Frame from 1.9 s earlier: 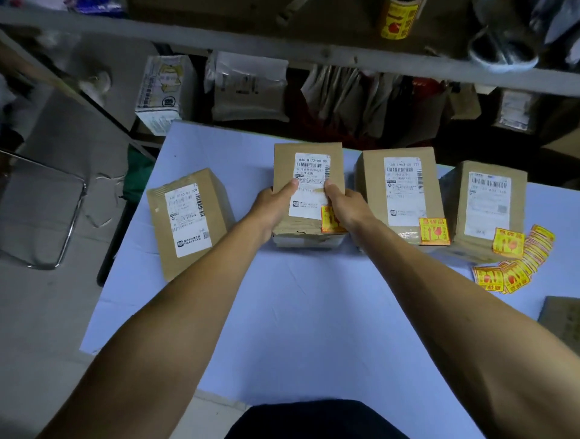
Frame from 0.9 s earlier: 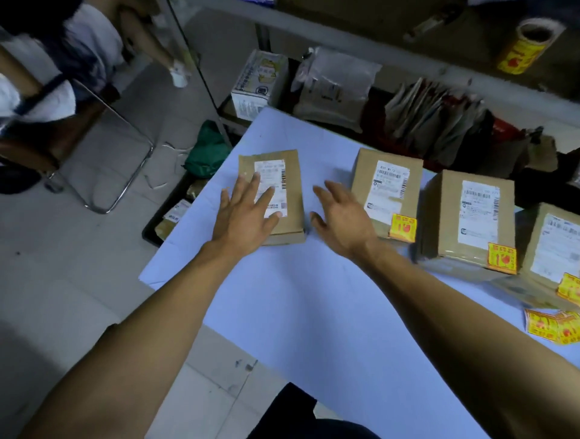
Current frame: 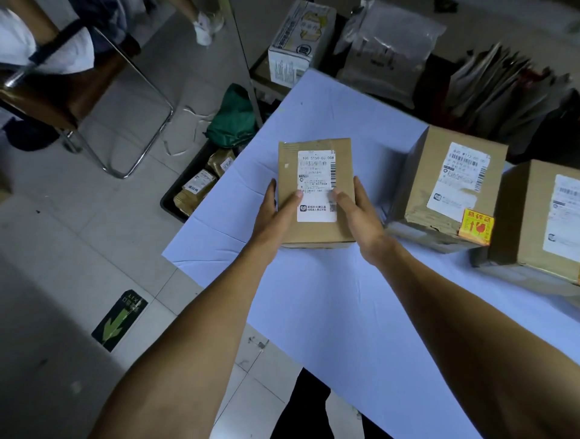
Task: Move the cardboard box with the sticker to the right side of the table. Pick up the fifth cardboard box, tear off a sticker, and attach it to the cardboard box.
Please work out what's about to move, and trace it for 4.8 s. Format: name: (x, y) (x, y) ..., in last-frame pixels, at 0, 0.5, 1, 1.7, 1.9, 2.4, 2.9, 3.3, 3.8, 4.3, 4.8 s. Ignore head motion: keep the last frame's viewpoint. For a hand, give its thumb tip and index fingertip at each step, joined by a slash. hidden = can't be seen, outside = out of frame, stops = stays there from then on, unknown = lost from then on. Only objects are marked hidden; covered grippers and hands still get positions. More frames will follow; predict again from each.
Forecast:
cardboard box with white shipping label: (315, 192) (325, 191) (493, 246) outside (577, 404) (579, 387) stops
left hand: (300, 193)/(284, 179) (308, 193)/(306, 178) (478, 256)/(464, 211) outside outside/(576, 377) outside outside outside outside outside outside
right hand: (332, 192)/(347, 178) (346, 193)/(356, 177) (558, 277)/(554, 235) outside outside outside outside outside outside outside outside

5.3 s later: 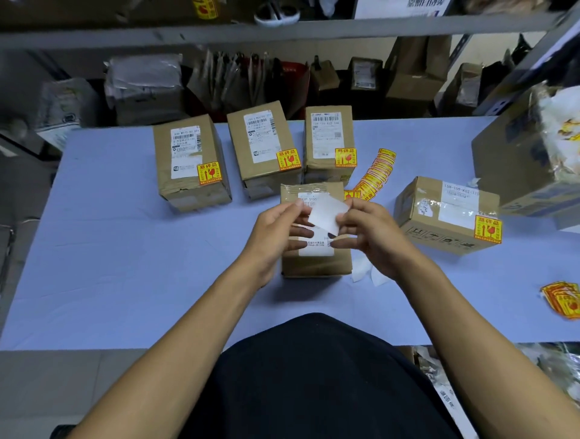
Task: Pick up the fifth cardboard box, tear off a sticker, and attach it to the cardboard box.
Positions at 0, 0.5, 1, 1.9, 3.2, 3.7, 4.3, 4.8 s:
yellow and red fragile sticker: (327, 214) (317, 212) (318, 226) (308, 233) (329, 233) (331, 253) (329, 241) (323, 243)
white sticker backing paper: hidden hidden hidden hidden hidden hidden (381, 248) (387, 262)
left hand: (300, 203)/(312, 213) (304, 215)/(304, 219) (316, 229)/(313, 219) (318, 229)/(315, 222) (331, 230)/(330, 228) (330, 243)/(331, 244) (313, 235)/(319, 237) (303, 239)/(310, 242)
right hand: (335, 219)/(332, 216) (334, 200)/(328, 216) (331, 224)/(329, 232) (328, 232)/(327, 239) (337, 230)/(331, 237) (334, 244)/(333, 251) (389, 255)/(387, 266) (390, 281)/(388, 287)

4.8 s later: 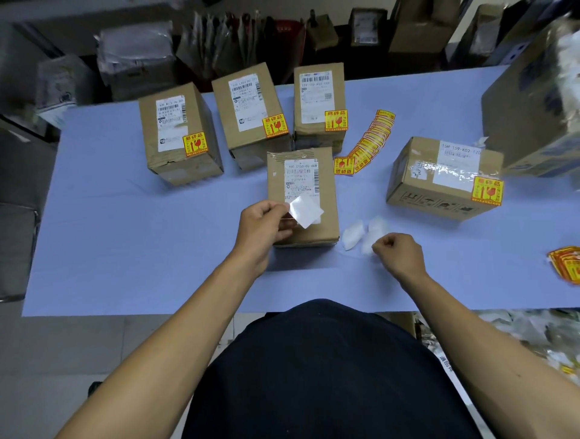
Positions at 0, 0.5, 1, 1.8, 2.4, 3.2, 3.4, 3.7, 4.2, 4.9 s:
yellow and red fragile sticker: (305, 210) (301, 215) (317, 211) (323, 230) (323, 229) (325, 228) (326, 228) (326, 228) (326, 228) (325, 234)
left hand: (284, 207)/(291, 210) (291, 217)/(295, 217) (306, 218)/(307, 218) (309, 225)/(312, 230) (309, 225)/(306, 233) (304, 219)/(281, 190) (303, 218)/(272, 185) (300, 217)/(271, 182) (296, 194)/(286, 193) (288, 202)/(278, 198)
right hand: (381, 248)/(379, 255) (311, 225)/(317, 222) (323, 217)/(321, 218) (335, 227)/(333, 233) (336, 226)/(337, 231) (331, 214)/(344, 213) (315, 219)/(326, 210) (314, 242)/(338, 208) (312, 191)/(326, 186) (309, 195)/(320, 181)

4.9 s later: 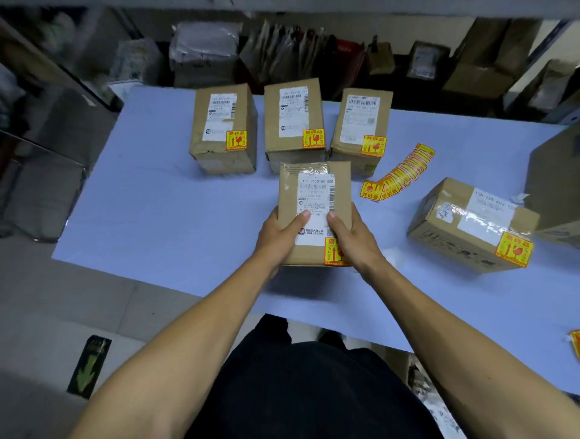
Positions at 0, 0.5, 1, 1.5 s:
cardboard box with white shipping label: (314, 214) (234, 214) (133, 200) (135, 179)
yellow and red fragile sticker: (337, 252) (263, 246) (160, 231) (158, 209)
left hand: (308, 212)/(300, 206) (226, 212)/(225, 208) (132, 199)/(140, 197) (130, 176)/(142, 179)
right hand: (330, 211)/(344, 200) (247, 208)/(265, 197) (141, 196)/(157, 196) (143, 176)/(162, 176)

